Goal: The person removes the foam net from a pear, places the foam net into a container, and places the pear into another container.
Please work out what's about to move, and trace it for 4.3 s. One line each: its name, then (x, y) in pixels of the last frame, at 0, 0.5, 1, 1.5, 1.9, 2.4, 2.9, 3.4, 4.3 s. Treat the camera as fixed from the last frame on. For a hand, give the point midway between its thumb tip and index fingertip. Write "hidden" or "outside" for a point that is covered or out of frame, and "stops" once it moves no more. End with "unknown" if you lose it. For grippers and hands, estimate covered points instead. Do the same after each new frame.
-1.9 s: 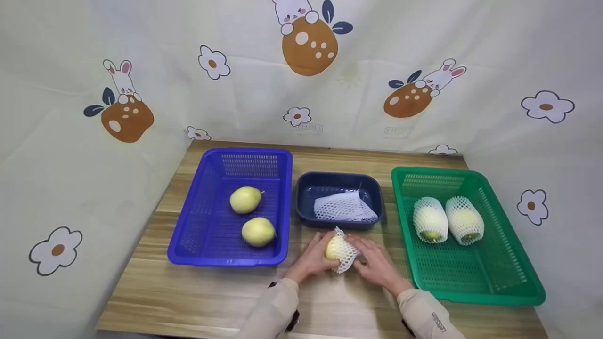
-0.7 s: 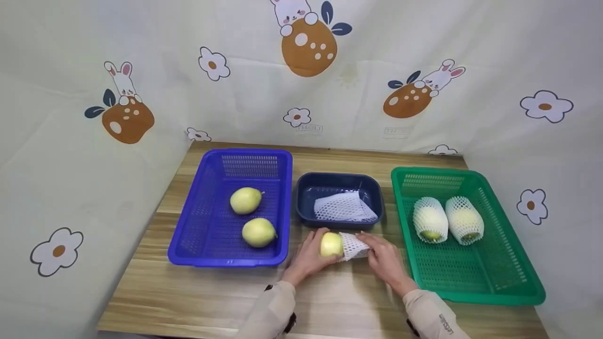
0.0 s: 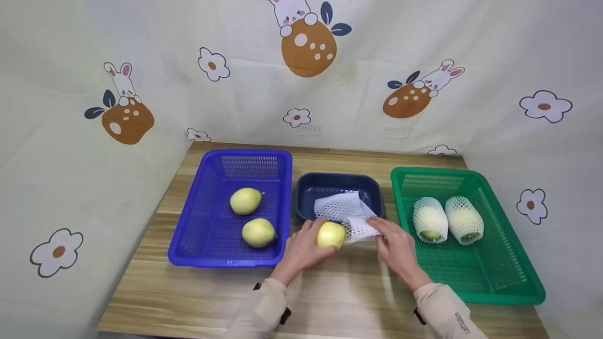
yellow pear: (331, 235) (322, 223) (309, 207) (297, 196) (286, 190) (273, 187) (263, 188) (253, 190) (241, 187)
white foam net: (362, 229) (363, 214) (360, 199) (357, 189) (356, 184) (355, 181) (353, 180) stops
left hand: (330, 236) (322, 223) (309, 208) (297, 197) (286, 189) (273, 187) (261, 188) (251, 190) (240, 186)
right hand: (371, 229) (373, 214) (371, 200) (371, 191) (369, 186) (367, 182) (364, 180) (362, 180) (358, 177)

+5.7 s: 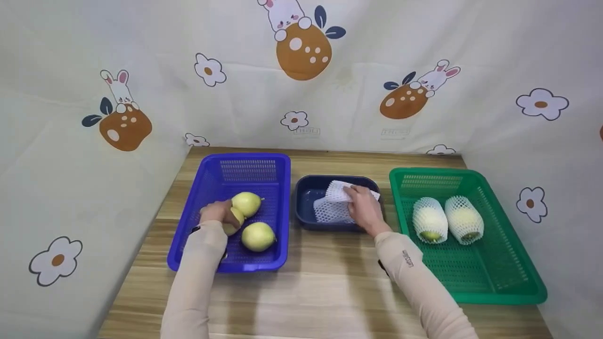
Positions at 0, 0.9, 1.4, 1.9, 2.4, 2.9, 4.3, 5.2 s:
yellow pear: (232, 218) (237, 225) (239, 226) (240, 229) (228, 244) stops
left hand: (230, 222) (232, 229) (232, 234) (232, 234) (230, 225) (254, 183) (295, 196) (293, 211)
right hand: (344, 198) (341, 212) (343, 212) (344, 212) (346, 210) (350, 205) (396, 191) (417, 203)

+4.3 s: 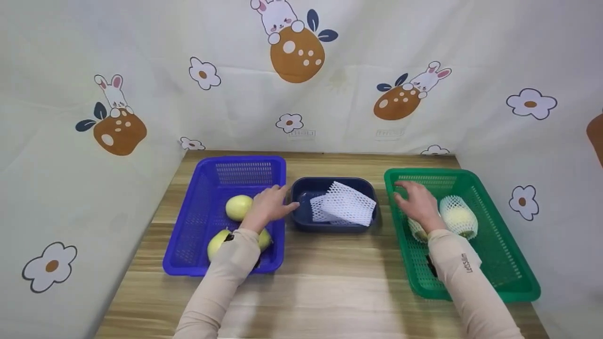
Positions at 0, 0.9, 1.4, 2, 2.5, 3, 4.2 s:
left hand: (291, 197) (289, 213) stops
right hand: (391, 191) (412, 203) (414, 209) (411, 216) stops

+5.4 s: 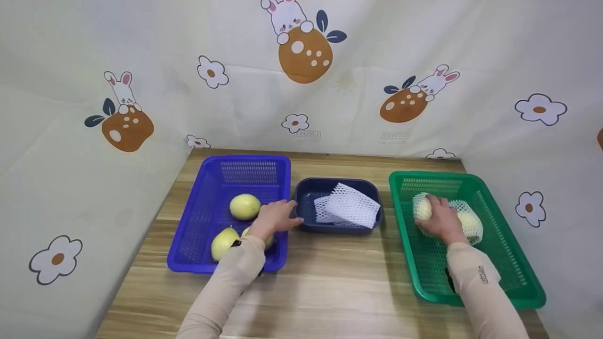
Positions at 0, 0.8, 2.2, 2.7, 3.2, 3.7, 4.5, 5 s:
pear in white foam net: (427, 212) (423, 205) (413, 199) (406, 197) (400, 198) (398, 197) (386, 198) (377, 200)
right hand: (419, 210) (416, 205) (407, 199) (401, 198) (395, 198) (393, 198) (381, 200) (373, 203)

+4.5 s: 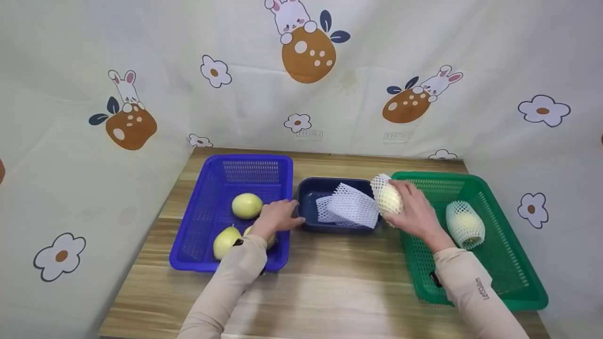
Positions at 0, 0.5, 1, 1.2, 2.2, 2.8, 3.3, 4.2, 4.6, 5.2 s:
pear in white foam net: (388, 198) (379, 200) (371, 205) (367, 208) (354, 222) (346, 230) (342, 238) (338, 244) (338, 250) (337, 257)
right hand: (383, 200) (375, 203) (366, 207) (362, 210) (348, 223) (341, 233) (336, 240) (334, 251) (332, 258) (332, 262)

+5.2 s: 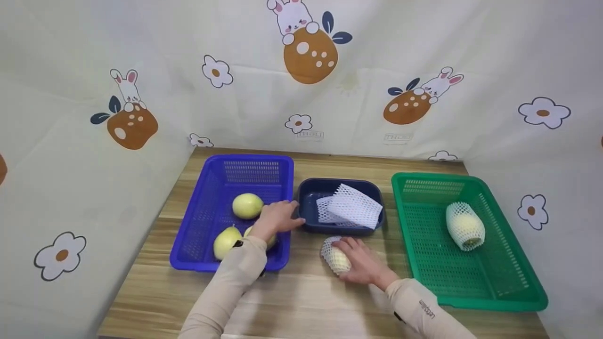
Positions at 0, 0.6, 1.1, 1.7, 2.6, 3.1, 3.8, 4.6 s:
left hand: (297, 216) (308, 215) (324, 227) (334, 252) (338, 255) (339, 256) (334, 255) (336, 259)
right hand: (332, 262) (337, 261) (344, 262) (346, 263) (349, 263) stops

